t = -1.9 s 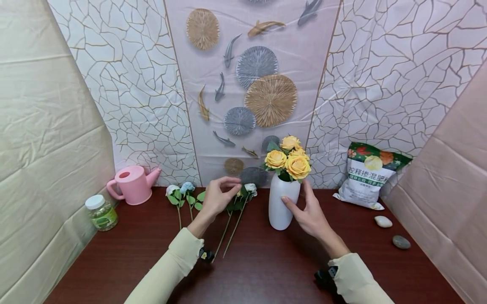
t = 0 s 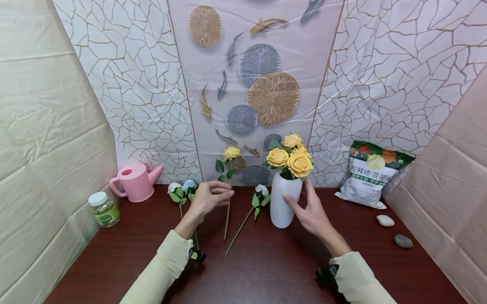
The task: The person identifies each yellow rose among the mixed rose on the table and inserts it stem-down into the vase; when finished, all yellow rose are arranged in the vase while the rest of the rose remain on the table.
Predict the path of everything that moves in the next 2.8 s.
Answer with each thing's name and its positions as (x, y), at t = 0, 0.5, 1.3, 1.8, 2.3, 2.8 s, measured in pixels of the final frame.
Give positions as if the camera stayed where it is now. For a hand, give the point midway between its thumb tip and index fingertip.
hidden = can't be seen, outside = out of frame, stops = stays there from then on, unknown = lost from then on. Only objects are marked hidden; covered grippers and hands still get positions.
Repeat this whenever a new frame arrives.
yellow rose: (231, 155) (224, 131) (217, 99) (245, 127) (275, 152) (278, 156)
left hand: (237, 190) (242, 167) (257, 136) (274, 157) (287, 175) (281, 169)

